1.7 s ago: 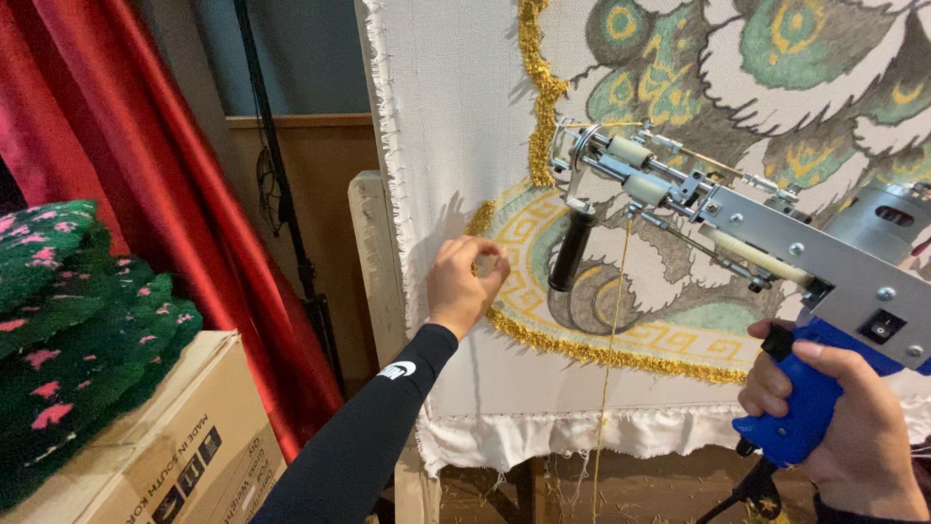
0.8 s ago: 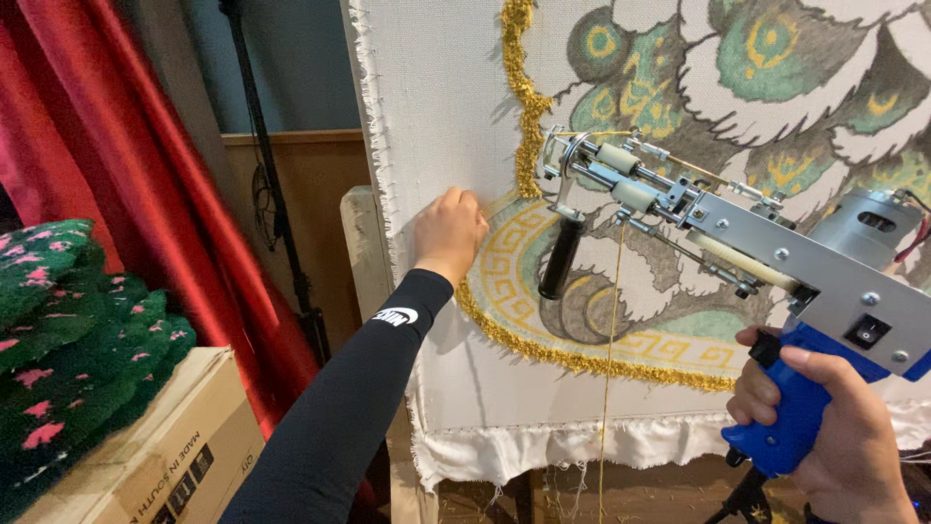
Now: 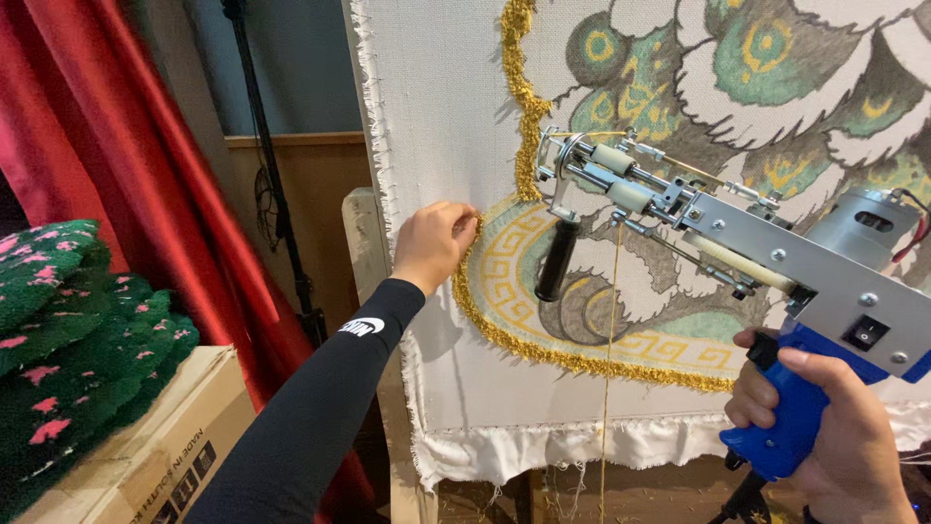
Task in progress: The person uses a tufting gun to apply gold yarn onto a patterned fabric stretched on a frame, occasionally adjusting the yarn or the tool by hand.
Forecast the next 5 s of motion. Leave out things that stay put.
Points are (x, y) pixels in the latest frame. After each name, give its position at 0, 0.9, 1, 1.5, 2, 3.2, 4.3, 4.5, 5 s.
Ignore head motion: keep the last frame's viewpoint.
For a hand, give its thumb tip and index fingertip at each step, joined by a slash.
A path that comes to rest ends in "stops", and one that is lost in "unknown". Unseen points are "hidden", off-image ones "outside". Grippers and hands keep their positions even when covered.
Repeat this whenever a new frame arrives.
blue and silver tufting gun: (783, 253) (777, 255) (775, 258) (769, 258) (761, 265) (750, 260) (737, 267) stops
left hand: (472, 223)/(471, 214) (471, 222)/(471, 214) (471, 221)/(471, 217) (466, 217)/(461, 207) (462, 226)/(463, 227) (467, 223)/(467, 216) (472, 217)/(467, 215) (461, 199)/(457, 198) (484, 242)/(490, 214)
right hand: (795, 357)/(742, 342) (792, 361)/(739, 349) (788, 361)/(736, 350) (784, 360)/(732, 350) (780, 364)/(729, 352) (776, 364)/(723, 352) (764, 369)/(713, 357) stops

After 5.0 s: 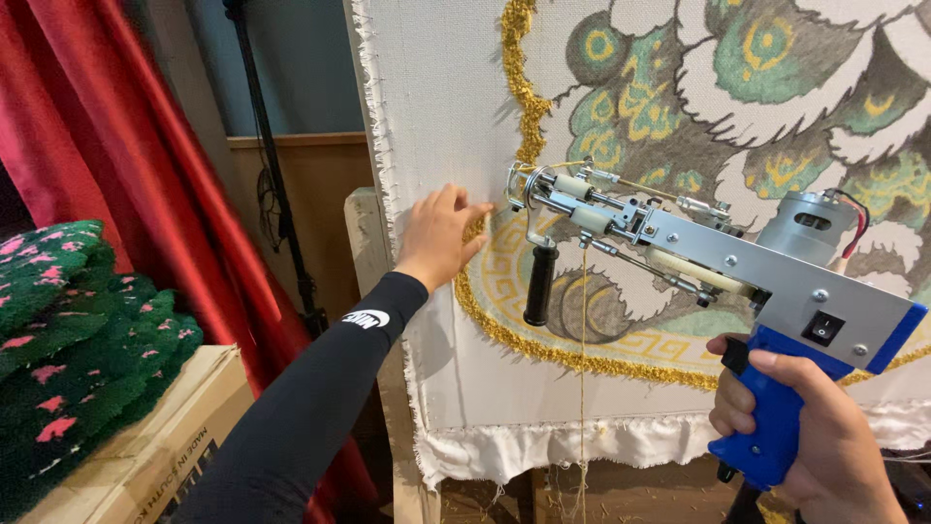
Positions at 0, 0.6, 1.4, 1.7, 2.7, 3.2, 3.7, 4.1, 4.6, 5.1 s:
blue and silver tufting gun: (738, 261) (738, 280) (728, 312) (743, 308) (685, 291) (675, 288) (640, 276) (617, 274) (619, 271) (629, 253)
left hand: (484, 239)/(490, 212) (506, 254)/(495, 235) (545, 328)/(545, 345) (552, 312)/(545, 321) (521, 310)/(531, 308) (516, 306)/(527, 296) (502, 309)/(510, 301) (489, 302)/(495, 291) (487, 297)/(490, 287) (492, 287)/(497, 276)
right hand: (765, 360)/(714, 350) (765, 370)/(727, 363) (772, 399)/(723, 398) (795, 407)/(757, 400) (717, 384)/(697, 381) (707, 380)/(692, 384) (653, 361)/(646, 361) (620, 354)/(613, 348) (624, 348)/(619, 358) (631, 333)/(623, 343)

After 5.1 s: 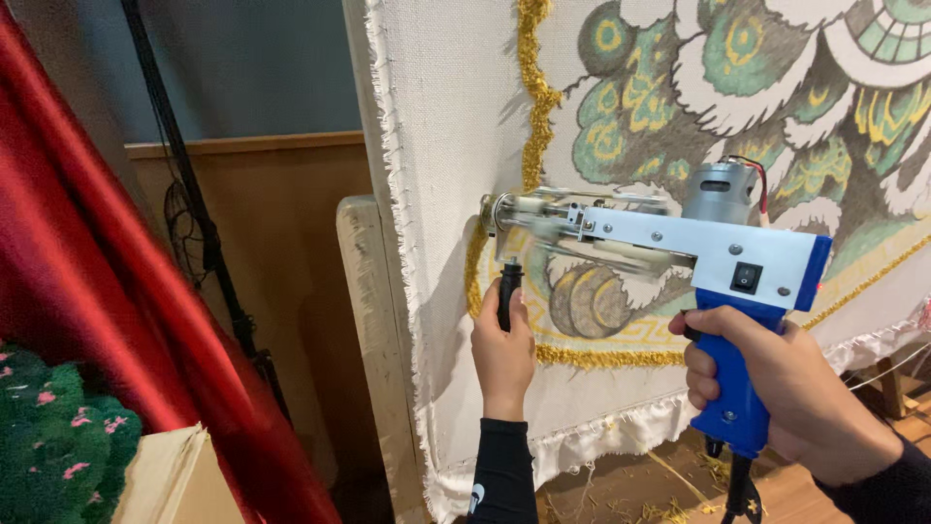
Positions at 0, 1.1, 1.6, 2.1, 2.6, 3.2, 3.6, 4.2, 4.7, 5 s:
blue and silver tufting gun: (676, 239) (771, 273) (766, 260) (746, 250) (693, 242) (694, 257) (765, 267) (743, 258) (704, 246) (665, 242)
left hand: (519, 293)/(514, 279) (602, 317)/(609, 332) (594, 312)/(601, 318) (591, 307)/(594, 319) (564, 293)/(568, 301) (561, 295)/(564, 297) (595, 304)/(596, 303) (588, 298)/(590, 301) (572, 291)/(575, 297) (547, 287)/(552, 296)
right hand: (698, 319)/(680, 330) (825, 363)/(779, 359) (819, 345)/(774, 349) (798, 333)/(758, 339) (731, 327)/(709, 330) (732, 347)/(709, 345) (819, 363)/(782, 357) (794, 350)/(760, 344) (749, 335)/(726, 333) (698, 328)/(674, 331)

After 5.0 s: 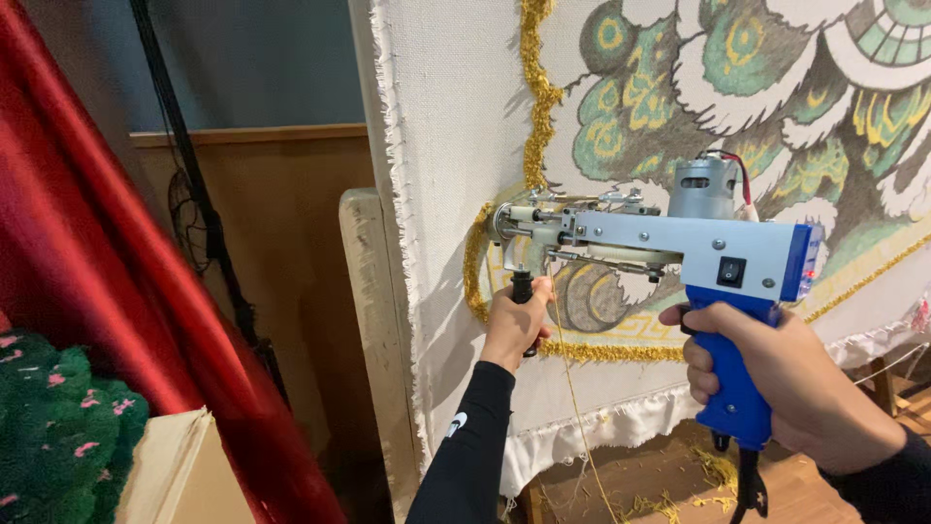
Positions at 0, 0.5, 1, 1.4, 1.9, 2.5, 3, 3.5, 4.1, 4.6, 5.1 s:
blue and silver tufting gun: (663, 237) (667, 234) (684, 230) (758, 239) (797, 246) (758, 254) (749, 252) (715, 243) (667, 240) (670, 227) (749, 243)
left hand: (546, 280)/(551, 289) (545, 272)/(551, 282) (557, 269)/(557, 274) (599, 279)/(599, 289) (612, 286)/(617, 298) (601, 304)/(608, 317) (598, 302)/(602, 322) (580, 285)/(585, 300) (545, 270)/(550, 273) (545, 258)/(549, 259) (593, 271)/(606, 274)
right hand: (694, 321)/(670, 324) (696, 314)/(681, 322) (714, 316)/(685, 317) (804, 332)/(762, 327) (850, 341)/(789, 339) (805, 340)/(764, 340) (798, 338)/(757, 341) (758, 325)/(732, 329) (696, 319)/(682, 328) (699, 306)/(682, 315) (799, 338)/(758, 330)

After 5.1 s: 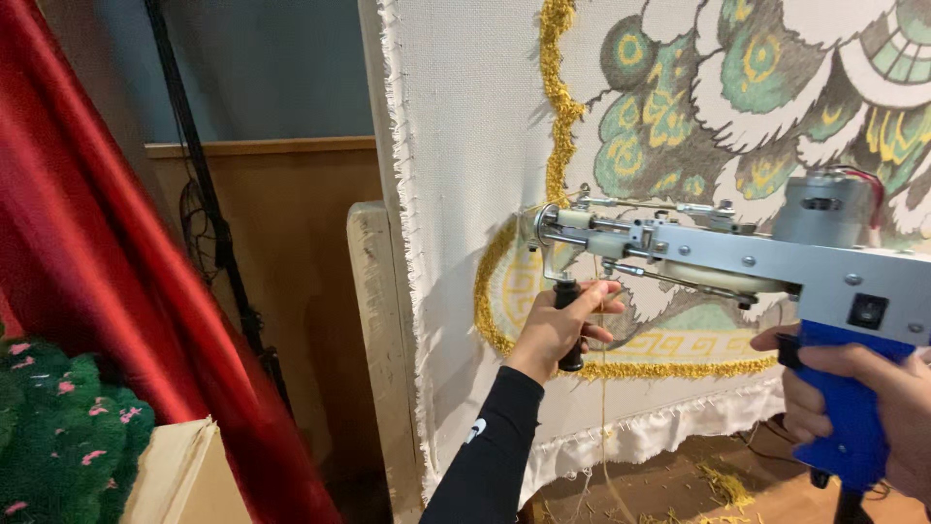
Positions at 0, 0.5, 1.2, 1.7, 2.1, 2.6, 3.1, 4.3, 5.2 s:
blue and silver tufting gun: (762, 261) (792, 275) (752, 263) (689, 249) (676, 248) (686, 237) (774, 268) (739, 257) (691, 243)
left hand: (601, 287)/(614, 290) (611, 304)/(620, 306) (601, 300)/(606, 310) (564, 280)/(570, 291) (557, 277)/(562, 284) (558, 265)/(561, 268) (613, 290)/(624, 297) (592, 290)/(602, 295) (566, 275)/(572, 281)
right hand: (814, 359)/(771, 349) (847, 369)/(796, 366) (807, 355)/(763, 351) (725, 336)/(697, 328) (711, 328)/(697, 335) (716, 316)/(699, 323) (823, 364)/(779, 345) (787, 341)/(751, 339) (723, 327)/(702, 337)

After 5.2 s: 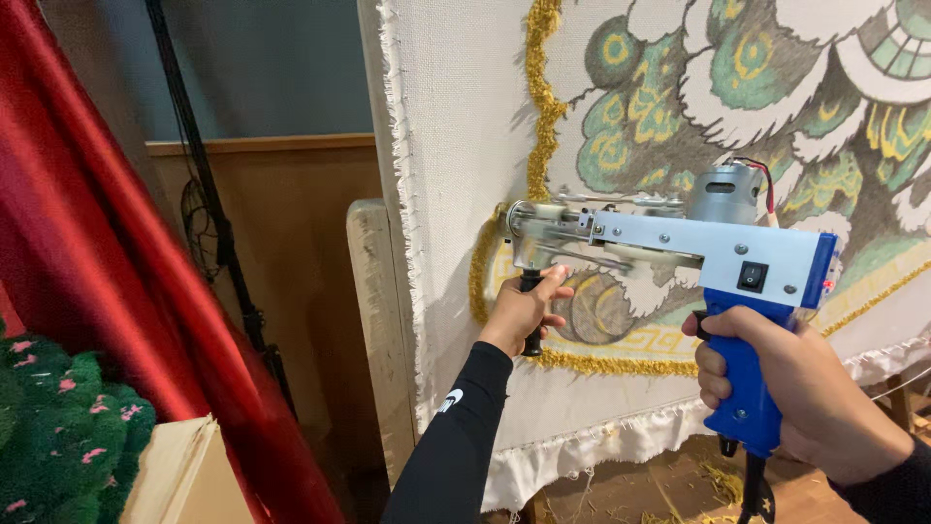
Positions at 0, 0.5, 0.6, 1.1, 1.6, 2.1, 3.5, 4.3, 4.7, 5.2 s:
blue and silver tufting gun: (682, 239) (695, 233) (701, 236) (783, 255) (810, 256) (799, 251) (689, 248) (689, 236) (722, 250) (778, 316)
left hand: (561, 270)/(567, 276) (566, 262)/(570, 263) (572, 266)/(572, 260) (613, 282)/(604, 274) (627, 273)/(636, 276) (619, 288)/(632, 293) (570, 271)/(573, 284) (562, 261)/(565, 267) (584, 267)/(586, 261) (608, 313)/(617, 332)
right hand: (712, 320)/(692, 330) (727, 319)/(697, 324) (735, 323)/(705, 324) (838, 350)/(788, 346) (864, 359)/(802, 352) (856, 350)/(799, 343) (733, 335)/(706, 327) (721, 323)/(698, 326) (764, 343)/(728, 330) (829, 408)/(775, 391)

